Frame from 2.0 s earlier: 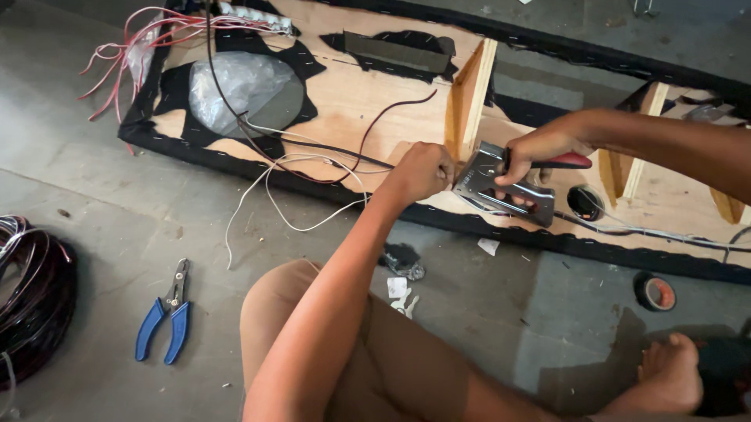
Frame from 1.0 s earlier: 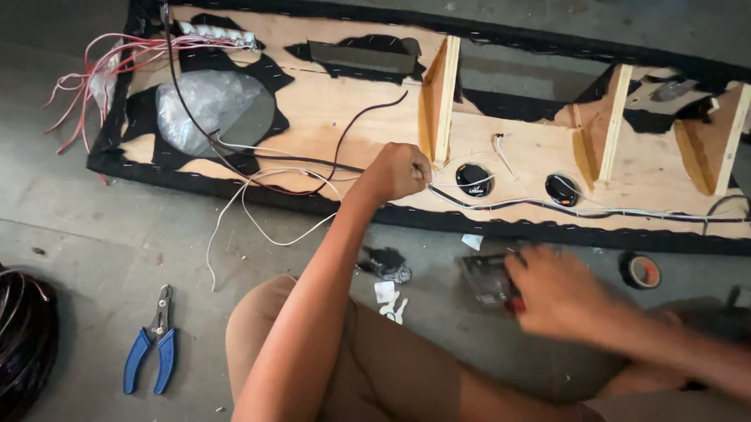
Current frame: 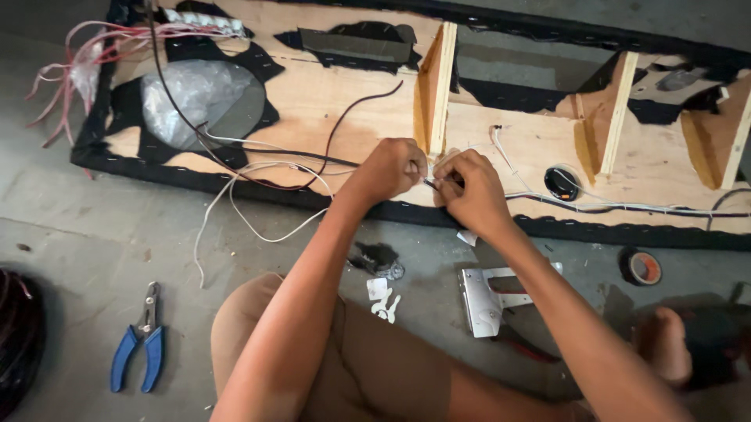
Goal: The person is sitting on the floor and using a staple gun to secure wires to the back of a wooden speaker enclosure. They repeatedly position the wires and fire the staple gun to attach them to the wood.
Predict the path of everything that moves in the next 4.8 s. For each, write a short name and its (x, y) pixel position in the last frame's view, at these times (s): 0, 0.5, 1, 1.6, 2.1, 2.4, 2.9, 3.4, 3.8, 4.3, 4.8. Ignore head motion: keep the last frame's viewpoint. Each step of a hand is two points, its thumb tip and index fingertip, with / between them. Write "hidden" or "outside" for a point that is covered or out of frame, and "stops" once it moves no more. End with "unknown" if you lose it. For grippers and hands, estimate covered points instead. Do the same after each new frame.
metal staple gun with red handle: (499, 302) (499, 302) (493, 298) (488, 223) (450, 171) (451, 173) (446, 167) (498, 308) (496, 315) (494, 307) (494, 307)
long wooden speaker panel with black trim: (479, 131) (479, 131) (479, 131) (479, 131) (479, 131) (479, 131) (479, 131) (479, 131) (479, 131) (493, 132) (533, 130)
long black and white cable: (516, 196) (518, 193) (500, 196) (447, 196) (500, 208) (502, 206) (504, 202) (505, 203) (548, 193) stops
left hand: (417, 175)/(423, 172) (385, 134)/(391, 133) (389, 167)/(400, 169) (390, 162)/(395, 166) (386, 169)/(398, 175) (389, 165)/(397, 171) (389, 164)/(398, 165) (394, 173)/(399, 173) (376, 137)/(381, 135) (278, 175)/(259, 198) (328, 198)/(338, 202)
right hand: (442, 185)/(442, 177) (436, 184)/(441, 176) (499, 354)/(489, 282) (498, 256)/(470, 209) (459, 185)/(462, 178) (443, 186)/(467, 187) (440, 187)/(461, 187) (529, 350)/(512, 302) (522, 295)/(532, 280) (519, 220)/(514, 222) (571, 213)/(571, 216)

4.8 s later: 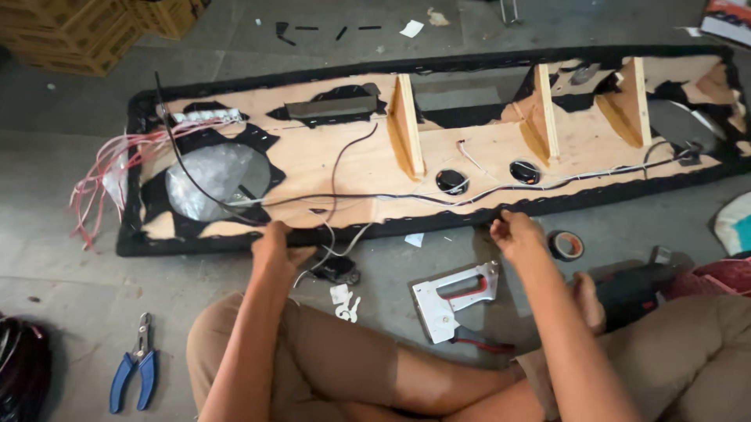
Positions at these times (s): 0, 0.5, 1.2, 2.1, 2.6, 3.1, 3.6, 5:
metal staple gun with red handle: (451, 302) (442, 302) (501, 214) (484, 164) (476, 165) (498, 172) (462, 264) (448, 280)
long wooden speaker panel with black trim: (451, 145) (444, 147) (444, 147) (444, 147) (444, 147) (444, 147) (444, 147) (474, 132)
left hand: (284, 223)/(295, 226) (334, 227)/(327, 227) (443, 142)/(454, 145) (442, 143)/(442, 132) (438, 144)/(437, 136) (443, 142)/(441, 137) (389, 149)/(390, 138) (260, 221)/(229, 228)
right hand: (503, 211)/(503, 213) (463, 353)/(450, 276) (502, 205)/(489, 215) (476, 146)/(474, 162) (458, 154)/(463, 166) (493, 166)/(489, 189) (458, 297)/(475, 256) (485, 207)/(487, 221)

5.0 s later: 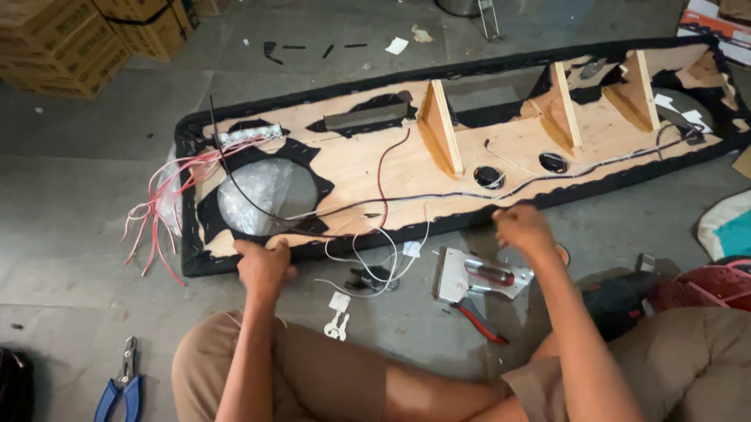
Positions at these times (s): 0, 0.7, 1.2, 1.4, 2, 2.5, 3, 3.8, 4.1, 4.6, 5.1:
dark red-black wire: (383, 193) (383, 193) hidden hidden hidden hidden (440, 169) (484, 184) (509, 215) (497, 195) (494, 195)
long black and white cable: (520, 186) (520, 186) (505, 193) (510, 191) (520, 197) (524, 189) stops
left hand: (281, 237)/(248, 245) (335, 242)/(335, 234) (173, 206)/(159, 201) (103, 238)/(80, 236) (166, 276)/(103, 265) (241, 195)/(234, 161) (440, 229)/(449, 211) (496, 225)/(517, 203) (441, 257)/(458, 235) (355, 192)/(356, 192) (352, 189)/(355, 196)
right hand: (494, 216)/(496, 230) (412, 243)/(400, 234) (428, 236)/(419, 229) (432, 237)/(424, 229) (429, 247)/(427, 236) (434, 242)/(434, 229) (436, 238)/(443, 234) (516, 183)/(491, 189) (596, 177)/(595, 177) (647, 198)/(650, 187) (627, 195)/(638, 183)

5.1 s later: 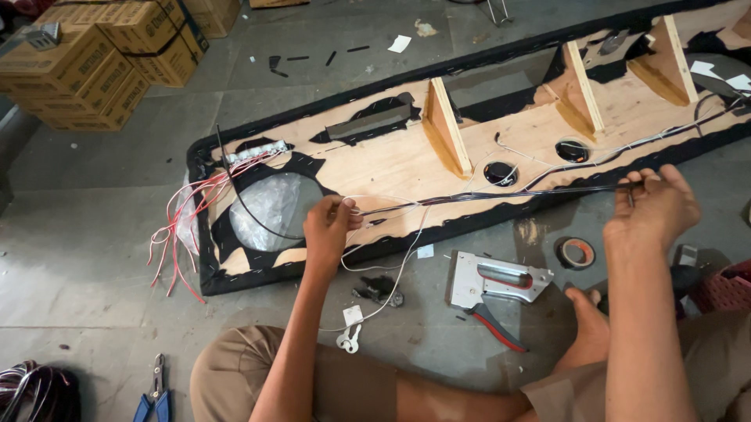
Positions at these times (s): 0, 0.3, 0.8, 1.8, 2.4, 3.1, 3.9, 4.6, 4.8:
dark red-black wire: (493, 196) (491, 196) (502, 220) (446, 225) (434, 219) (428, 219) (379, 228) (387, 214) (386, 212)
left hand: (349, 199)/(354, 206) (347, 200)/(352, 205) (370, 240)/(353, 226) (382, 218)/(363, 214) (411, 226)/(413, 215) (388, 223)/(398, 220) (362, 197)/(363, 197) (270, 233)/(275, 232) (271, 240)/(275, 241)
right hand: (655, 179)/(667, 165) (649, 179)/(661, 161) (618, 176)/(621, 171) (443, 232)/(436, 223) (439, 227)/(429, 217) (418, 219)/(419, 215) (375, 255)/(370, 233) (414, 213)/(403, 203) (417, 213)/(406, 203)

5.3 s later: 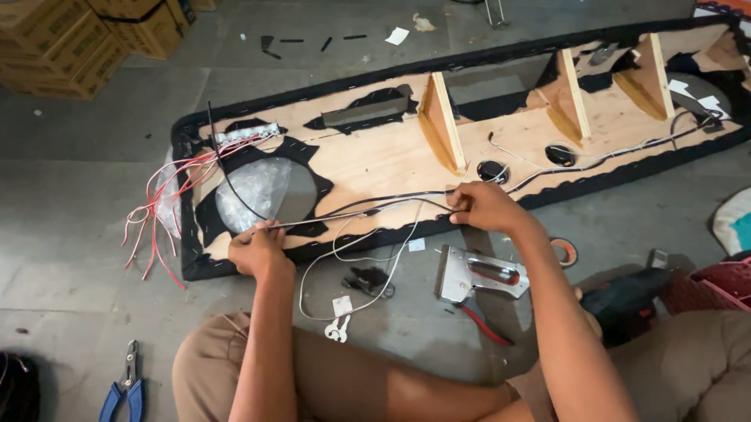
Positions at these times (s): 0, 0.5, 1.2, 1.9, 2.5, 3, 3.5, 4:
metal staple gun with red handle: (475, 278) (475, 278) (445, 281) (451, 268) (467, 245) (432, 190) (411, 186) (408, 187)
dark red-black wire: (422, 200) (414, 197) (416, 198) (419, 196) (412, 197) (396, 199) (391, 204) (388, 206)
long black and white cable: (530, 178) (529, 179) (518, 183) (520, 182) (520, 182) (602, 153) (528, 183) (524, 185)
left hand: (261, 223)/(259, 229) (280, 213)/(255, 206) (386, 206)/(391, 198) (386, 201)/(386, 199) (384, 205)/(383, 199) stops
right hand: (453, 221)/(455, 209) (461, 202)/(454, 198) (459, 300)/(470, 271) (495, 292)/(477, 256) (498, 265)/(485, 246) (472, 208)/(456, 191) (449, 196)/(436, 186) (443, 195)/(440, 186)

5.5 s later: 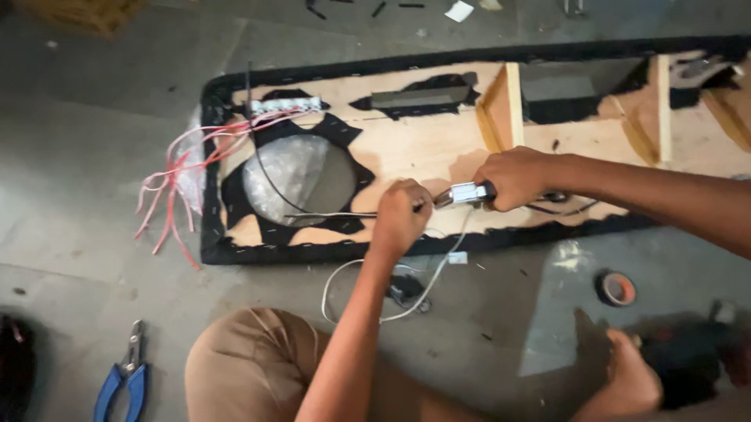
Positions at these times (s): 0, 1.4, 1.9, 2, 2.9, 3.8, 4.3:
metal staple gun with red handle: (465, 195) (518, 338) stops
dark red-black wire: (432, 206) (492, 197) (494, 196) (497, 196) (479, 198) (454, 192) (430, 147)
long black and white cable: (593, 204) (608, 197) (604, 194) (605, 195) (629, 192) (599, 201) (600, 201)
left hand: (427, 206)/(428, 205) (442, 208)/(449, 202) (453, 209)/(450, 201) (453, 205)/(450, 199) (398, 176)/(397, 177) (443, 204)/(436, 199) (441, 200)/(432, 195)
right hand: (486, 212)/(487, 199) (537, 307)/(537, 286) (534, 311)/(534, 291) (533, 311)/(534, 293) (543, 210)/(548, 205) (424, 146)/(417, 117) (437, 160)/(434, 156)

